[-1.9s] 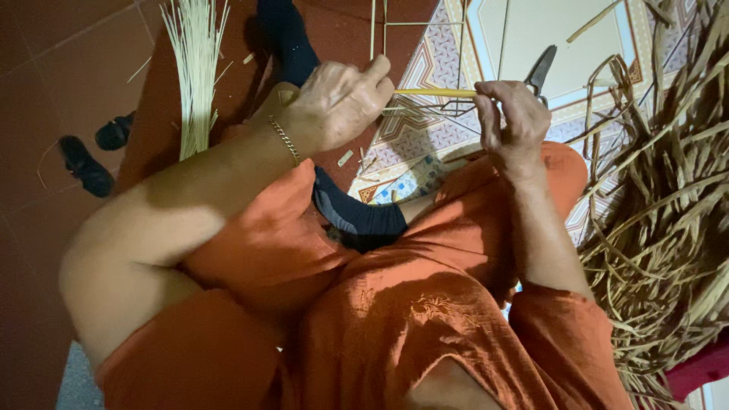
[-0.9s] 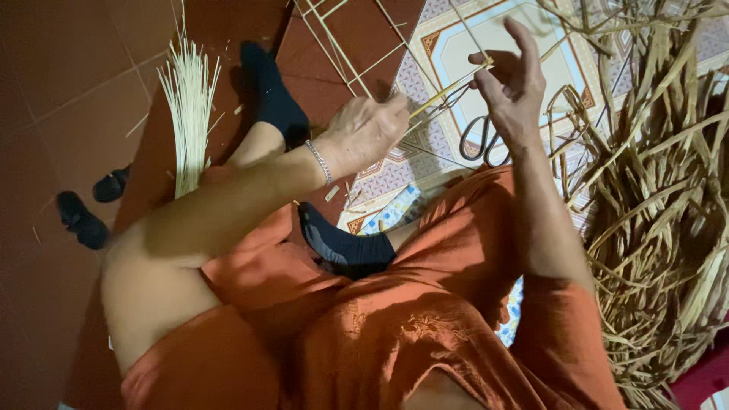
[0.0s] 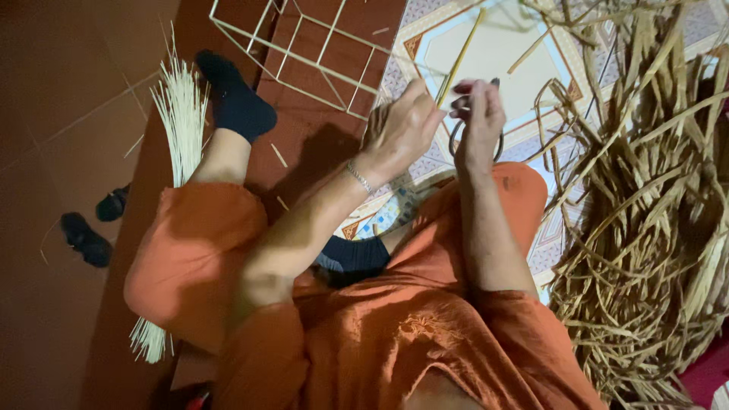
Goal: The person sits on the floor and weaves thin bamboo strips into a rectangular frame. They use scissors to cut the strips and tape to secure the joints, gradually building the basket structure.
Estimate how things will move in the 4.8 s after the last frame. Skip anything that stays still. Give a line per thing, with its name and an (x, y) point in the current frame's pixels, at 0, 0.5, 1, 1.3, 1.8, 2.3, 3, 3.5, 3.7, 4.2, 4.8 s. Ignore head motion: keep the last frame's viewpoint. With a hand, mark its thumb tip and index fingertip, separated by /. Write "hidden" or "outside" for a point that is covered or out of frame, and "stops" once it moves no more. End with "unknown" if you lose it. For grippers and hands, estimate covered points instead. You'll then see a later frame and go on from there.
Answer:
rectangular wire basket frame: (342, 40) (343, 48) (355, 53) (354, 50) (380, 51) (391, 65) (411, 52) (407, 58) (397, 49) (374, 51) (361, 56)
roll of yellow tape: (382, 117) (408, 143) (426, 140) (419, 130) (375, 97) (274, 85) (242, 79) (244, 93) (256, 139) (281, 135) hidden
left hand: (443, 113)/(430, 114) (413, 167)/(405, 120) (420, 183)/(420, 166) (428, 173)/(422, 156) (371, 101)/(372, 100) (252, 67)/(257, 76) (269, 61)/(239, 57) (268, 72)/(263, 70) (276, 118)/(268, 117) (289, 132)/(287, 119) (293, 119)/(285, 121)
right hand: (478, 82)/(465, 81) (447, 105)/(438, 102) (473, 94)/(464, 98) (466, 106)/(463, 99) (499, 87)/(492, 95) (518, 90)/(510, 99) (526, 86)/(519, 96) (530, 77)/(520, 90) (530, 33)/(519, 36) (521, 9)/(527, 10) (416, 59)/(412, 53)

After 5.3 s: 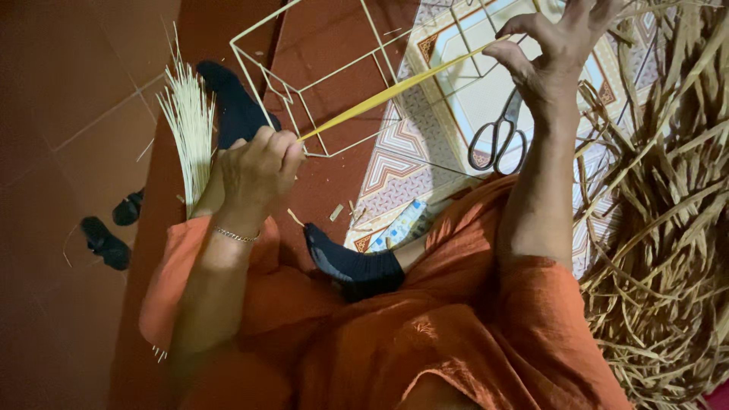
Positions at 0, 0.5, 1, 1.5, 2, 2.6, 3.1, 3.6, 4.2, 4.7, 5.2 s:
rectangular wire basket frame: (370, 68) (377, 61) (377, 61) (377, 68) (376, 64) (380, 66) (386, 67) (390, 65) (395, 69) (394, 60) (386, 65)
roll of yellow tape: hidden (299, 157) (300, 157) (303, 160) (303, 159) (305, 156) (306, 160) (307, 171) (304, 175) (312, 157) (291, 167)
left hand: (299, 146)/(292, 142) (296, 149)/(295, 146) (296, 144)/(289, 145) (303, 153)/(304, 146) (301, 150)/(302, 142) (311, 151)/(303, 149) (309, 146)/(307, 136) (308, 140)/(308, 142) (316, 138)/(311, 140) (321, 137)/(308, 127) (301, 175)/(292, 174)
right hand: (497, 52)/(515, 34) (474, 55)/(462, 52) (510, 31)/(493, 37) (521, 35)/(507, 21) (528, 32)/(518, 30) (445, 63)/(454, 69) (393, 97)/(406, 92) (388, 92)/(407, 88) (402, 89)/(413, 88) (329, 131)/(318, 121) (319, 138)/(337, 139)

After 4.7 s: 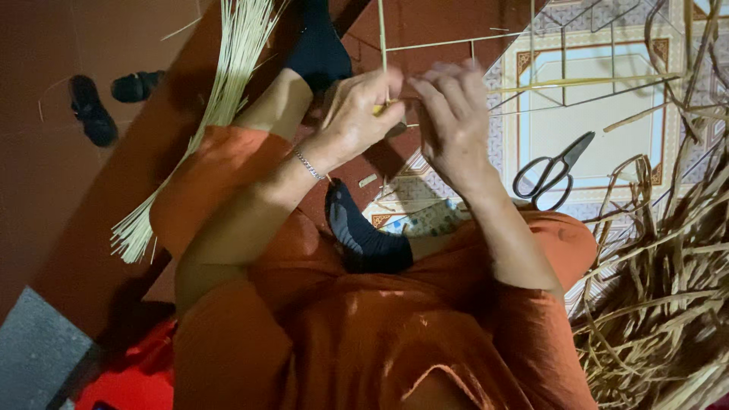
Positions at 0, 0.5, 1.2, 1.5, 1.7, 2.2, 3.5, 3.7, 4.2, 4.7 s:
rectangular wire basket frame: (524, 57) (514, 58) (518, 57) (541, 38) (619, 52) (485, 96) (493, 41) (493, 40) (490, 59) (480, 51)
roll of yellow tape: (387, 116) (361, 117) (371, 116) (359, 84) (391, 17) (528, 96) (314, 30) (316, 29) hidden hidden
left hand: (405, 100)/(398, 84) (370, 129)/(355, 124) (371, 97)/(359, 119) (332, 62)/(344, 103) (340, 40)/(364, 47) (499, 85)/(523, 81) (365, 14)/outside (360, 13)/outside (365, 35)/(364, 22) (377, 40)/(364, 33)
right hand: (421, 97)/(419, 83) (404, 100)/(423, 109) (394, 94)/(408, 99) (428, 37)/(435, 52) outside (614, 73)/(601, 89) (606, 74)/(594, 102) (607, 75)/(595, 102) (612, 74)/(635, 68) (518, 62)/(532, 52)

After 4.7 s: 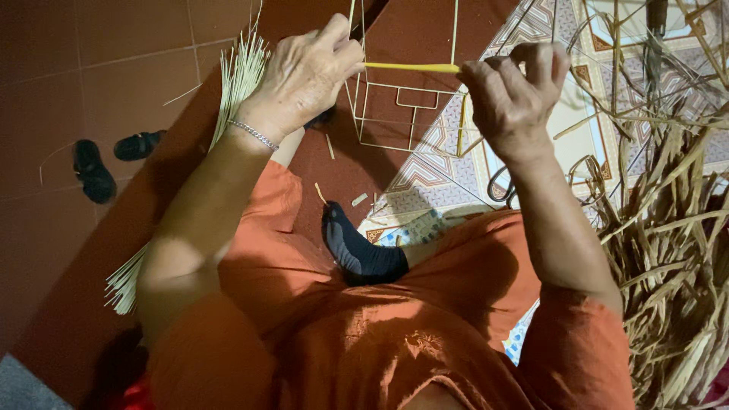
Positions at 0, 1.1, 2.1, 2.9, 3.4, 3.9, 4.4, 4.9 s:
rectangular wire basket frame: (439, 68) (429, 67) (483, 82) (485, 82) (484, 72) (445, 88) (444, 93) (457, 99)
roll of yellow tape: hidden hidden (346, 116) (379, 144) (444, 66) (473, 123) (395, 115) (345, 107)
left hand: (359, 66)/(348, 61) (387, 93)/(375, 97) (334, 133)/(329, 124) (372, 143)/(355, 154) (400, 103)/(420, 84) (461, 108)/(460, 128) (394, 98)/(386, 112) (351, 94)/(346, 97)
right hand: (469, 76)/(478, 67) (476, 67)/(484, 72) (399, 93)/(402, 94) (392, 86)/(406, 92) (606, 9)/(606, 27) (557, 119)/(551, 130) (550, 120)/(549, 124) (561, 117)/(560, 124)

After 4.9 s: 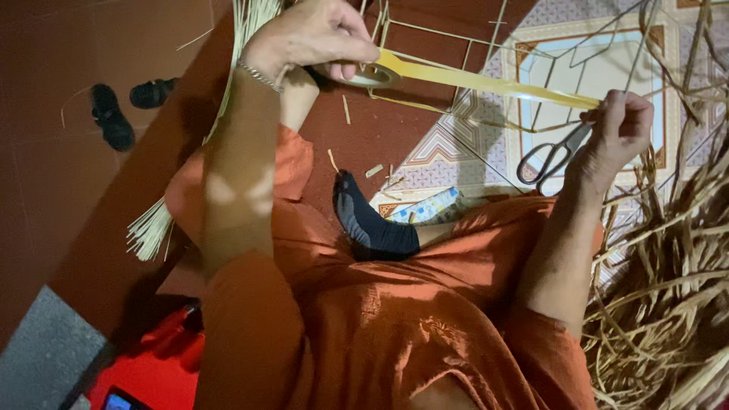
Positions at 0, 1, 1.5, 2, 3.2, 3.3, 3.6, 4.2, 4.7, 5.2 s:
roll of yellow tape: (362, 69) (329, 55) (325, 75) (320, 99) (329, 113) (329, 113) (328, 114) hidden hidden (334, 122)
left hand: (371, 55)/(365, 57) (359, 44)/(325, 33) (352, 32)/(360, 33) (399, 107)/(385, 107) (414, 126)/(405, 118) (415, 124)/(407, 116) (409, 122)/(415, 111) (411, 126)/(404, 117) (413, 125)/(404, 118) (419, 131)/(406, 122)
right hand: (619, 94)/(615, 101) (622, 95)/(622, 103) (619, 96)/(617, 102) (677, 56)/(670, 65) (615, 74)/(604, 73) (598, 72)/(594, 65) (554, 78)/(572, 60) (585, 72)/(578, 88) (640, 56)/(628, 75) (520, 99)/(504, 106)

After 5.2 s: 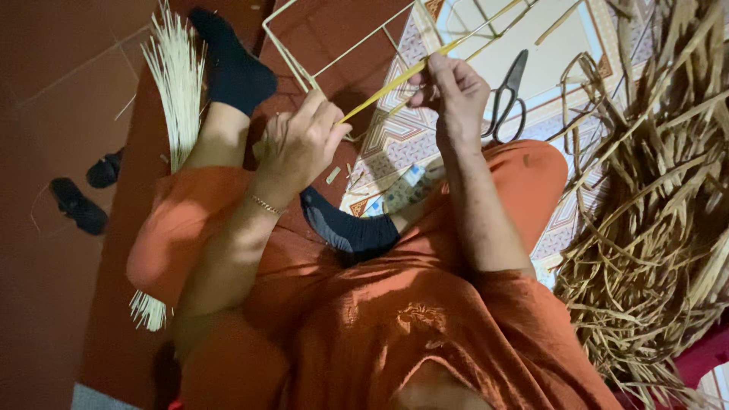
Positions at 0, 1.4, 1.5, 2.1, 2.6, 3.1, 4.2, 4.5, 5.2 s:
rectangular wire basket frame: (393, 46) (429, 45) (432, 46) (430, 35) (421, 16) (399, 6) (402, 14) (396, 15) (396, 23)
roll of yellow tape: (262, 148) (308, 151) (307, 149) (327, 144) (320, 134) outside (223, 58) (222, 66) hidden
left hand: (349, 127)/(333, 123) (320, 139)/(320, 128) (318, 137)/(317, 128) (336, 122)/(319, 124) (337, 158)/(322, 153) outside (237, 13)/(237, 29) (257, 29)/(221, 31) unknown
right hand: (439, 60)/(428, 72) (408, 72)/(411, 79) (409, 71)/(412, 78) (385, 88)/(399, 100) (331, 86)/(350, 93) outside outside/(522, 5) outside/(527, 8) outside/(529, 5)

